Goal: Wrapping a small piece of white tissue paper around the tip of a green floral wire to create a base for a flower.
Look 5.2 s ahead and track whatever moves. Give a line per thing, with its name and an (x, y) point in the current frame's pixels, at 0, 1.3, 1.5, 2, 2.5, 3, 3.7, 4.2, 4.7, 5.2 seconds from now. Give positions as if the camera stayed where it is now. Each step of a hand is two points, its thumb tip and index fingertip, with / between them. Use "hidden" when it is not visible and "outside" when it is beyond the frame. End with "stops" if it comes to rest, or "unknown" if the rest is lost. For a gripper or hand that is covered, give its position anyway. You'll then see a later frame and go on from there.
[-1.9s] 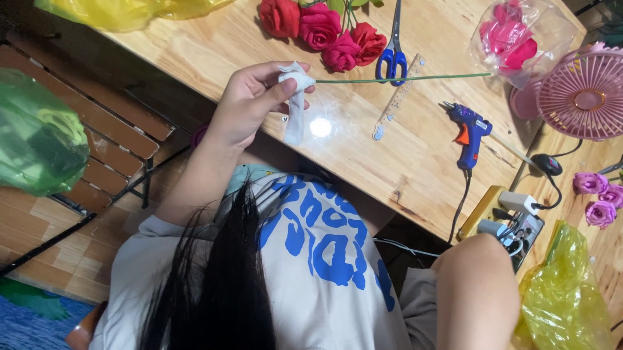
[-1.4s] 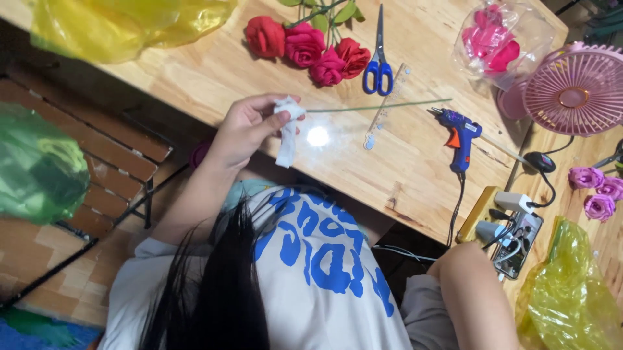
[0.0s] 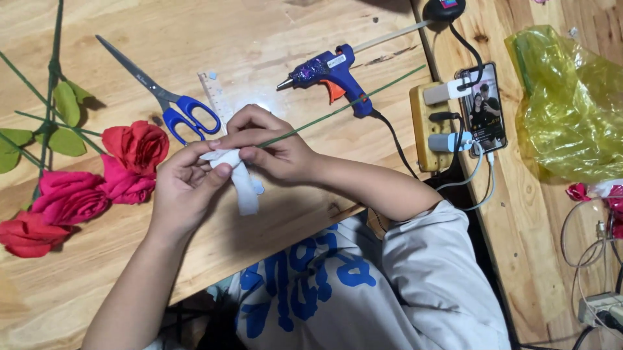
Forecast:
white tissue paper strip: (232, 167) (241, 148) (237, 148) (232, 155) (236, 162) (232, 165) (229, 172) (230, 178) (233, 182) (242, 169)
green floral wire: (337, 110) (338, 118) (327, 112) (319, 118) (312, 114) (297, 138) (308, 155) (309, 158) (317, 178) (320, 171)
left hand: (227, 165)/(221, 143) (248, 167)/(237, 138) (248, 171)/(233, 141) (235, 166)/(223, 145) (234, 172)/(221, 151) (230, 170)/(220, 151) (227, 175)/(221, 155) (230, 184)/(221, 168) (229, 190)/(222, 174) (232, 180)/(224, 159)
right hand: (242, 152)/(214, 143) (248, 133)/(229, 129) (245, 133)/(227, 129) (246, 143)/(232, 137) (248, 138)/(225, 142) (243, 151)/(227, 146) (240, 171)/(234, 151) (240, 181)/(231, 162) (244, 183)/(243, 168) (255, 166)/(256, 144)

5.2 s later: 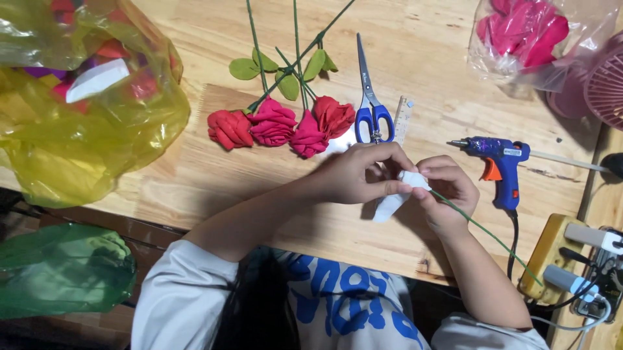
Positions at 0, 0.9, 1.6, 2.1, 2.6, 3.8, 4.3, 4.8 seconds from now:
green floral wire: (484, 229) (486, 228) (482, 228) (480, 229) (484, 233) (485, 234) (465, 244) (469, 244)
left hand: (409, 189)/(411, 170) (409, 188)/(415, 160) (410, 190)/(414, 167) (407, 189)/(407, 166) (405, 189)/(402, 163) (403, 185)/(409, 178) (398, 190)/(410, 173) (406, 189)/(417, 185)
right hand: (414, 189)/(423, 173) (422, 181)/(430, 173) (414, 187)/(423, 163) (415, 188)/(413, 165) (420, 188)/(411, 168) (427, 182)/(418, 160) (414, 190)/(407, 164) (418, 192)/(409, 164)

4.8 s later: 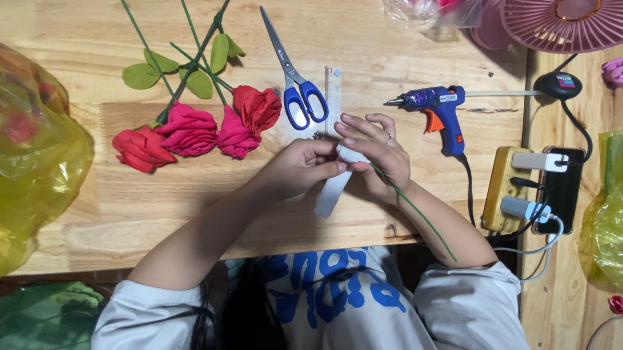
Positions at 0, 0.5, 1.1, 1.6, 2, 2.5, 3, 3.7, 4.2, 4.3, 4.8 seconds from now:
white tissue paper strip: (347, 160) (348, 154) (342, 154) (333, 160) (331, 161) (331, 161) (327, 164) (343, 163) (346, 164) (345, 167) (351, 174)
green floral wire: (416, 209) (425, 198) (421, 198) (416, 190) (416, 193) (416, 197) (422, 200) (439, 179) (443, 182) (434, 175) (431, 170)
left hand: (349, 166)/(360, 158) (346, 160)/(346, 167) (341, 164)/(343, 168) (343, 161)/(353, 158) (327, 141)/(337, 161) (337, 132)/(343, 166) (339, 156)/(344, 160) (345, 176)/(347, 163) (351, 179)/(344, 170) (349, 178)/(338, 170) (353, 187)/(343, 176)
right hand: (356, 169)/(342, 142) (364, 158)/(349, 132) (349, 162)/(343, 138) (349, 162)/(336, 144) (348, 162)/(335, 145) (342, 166)/(344, 154) (340, 166)/(339, 156) (355, 177)/(345, 147) (353, 176)/(348, 155) (354, 176)/(345, 156) (357, 204)/(347, 153)

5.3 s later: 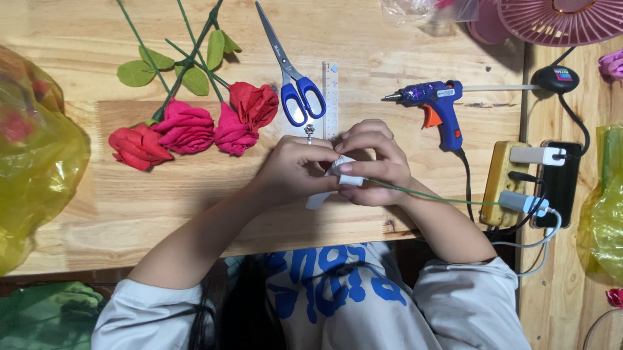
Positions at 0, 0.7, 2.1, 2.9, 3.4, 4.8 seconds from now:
white tissue paper strip: (346, 174) (349, 158) (354, 146) (342, 144) (341, 145) (332, 162)
green floral wire: (434, 198) (435, 205) (427, 170) (428, 171) (427, 172) (442, 190)
left hand: (350, 182)/(345, 172) (351, 174)/(352, 171) (348, 161)/(346, 145) (340, 157)/(343, 131) (338, 154)/(343, 129) (338, 148)/(339, 137)
right hand: (337, 194)/(339, 170) (364, 170)/(351, 142) (369, 153)/(361, 133) (357, 150)/(367, 147) (358, 146)/(360, 147) (351, 157)/(344, 148)

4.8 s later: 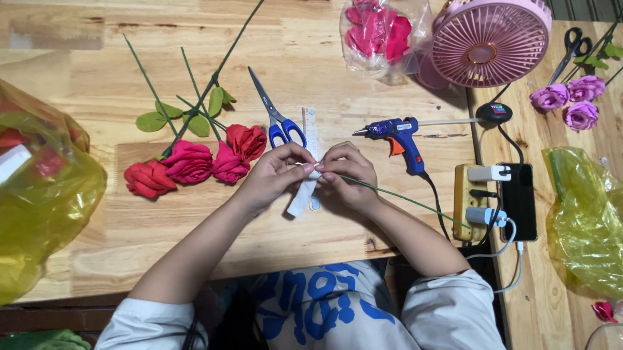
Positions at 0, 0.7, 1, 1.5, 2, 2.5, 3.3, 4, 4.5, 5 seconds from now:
white tissue paper strip: (310, 180) (307, 178) (309, 178) (316, 175) (320, 174) (317, 165) stops
green floral wire: (401, 196) (404, 206) (408, 191) (408, 178) (415, 182) (400, 186) (400, 182) (401, 180) (404, 174) (403, 180)
left hand: (314, 168)/(315, 160) (313, 164)/(314, 157) (316, 170)/(314, 160) (318, 175)/(314, 158) (323, 182)/(322, 154) (320, 178)/(317, 151) stops
right hand: (324, 174)/(319, 168) (319, 173)/(314, 167) (324, 170)/(322, 162) (326, 170)/(323, 161) (331, 169)/(327, 160) (331, 166)/(336, 162) (331, 163)/(341, 162) (332, 165)/(326, 159) (338, 162)/(339, 161) (332, 164)/(339, 167)

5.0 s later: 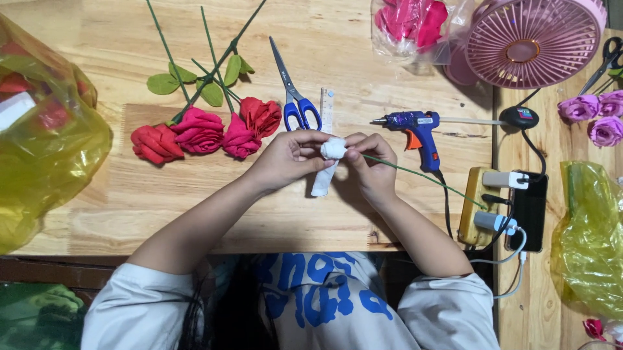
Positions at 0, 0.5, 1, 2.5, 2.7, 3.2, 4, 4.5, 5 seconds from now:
white tissue paper strip: (332, 153) (330, 152) (328, 158) (333, 158) (328, 161) (325, 165) (332, 155) (335, 161) (338, 163)
green floral wire: (421, 175) (424, 175) (427, 173) (424, 176) (427, 184) (428, 196) (430, 171) (426, 169) (423, 162)
left hand: (331, 162)/(335, 137) (326, 148)/(327, 130) (331, 156)/(336, 138) (328, 152)/(337, 141) (317, 130)/(334, 144) (330, 150)/(336, 145) (334, 153)/(335, 139) (334, 168)/(332, 147) (337, 177)/(335, 149)
right hand: (348, 150)/(354, 154) (354, 150)/(358, 152) (343, 156)/(348, 157) (354, 154)/(343, 139) (347, 158)/(337, 147) (343, 161)/(334, 153) (349, 154)/(344, 133) (338, 164)/(339, 147) (344, 165)/(341, 149)

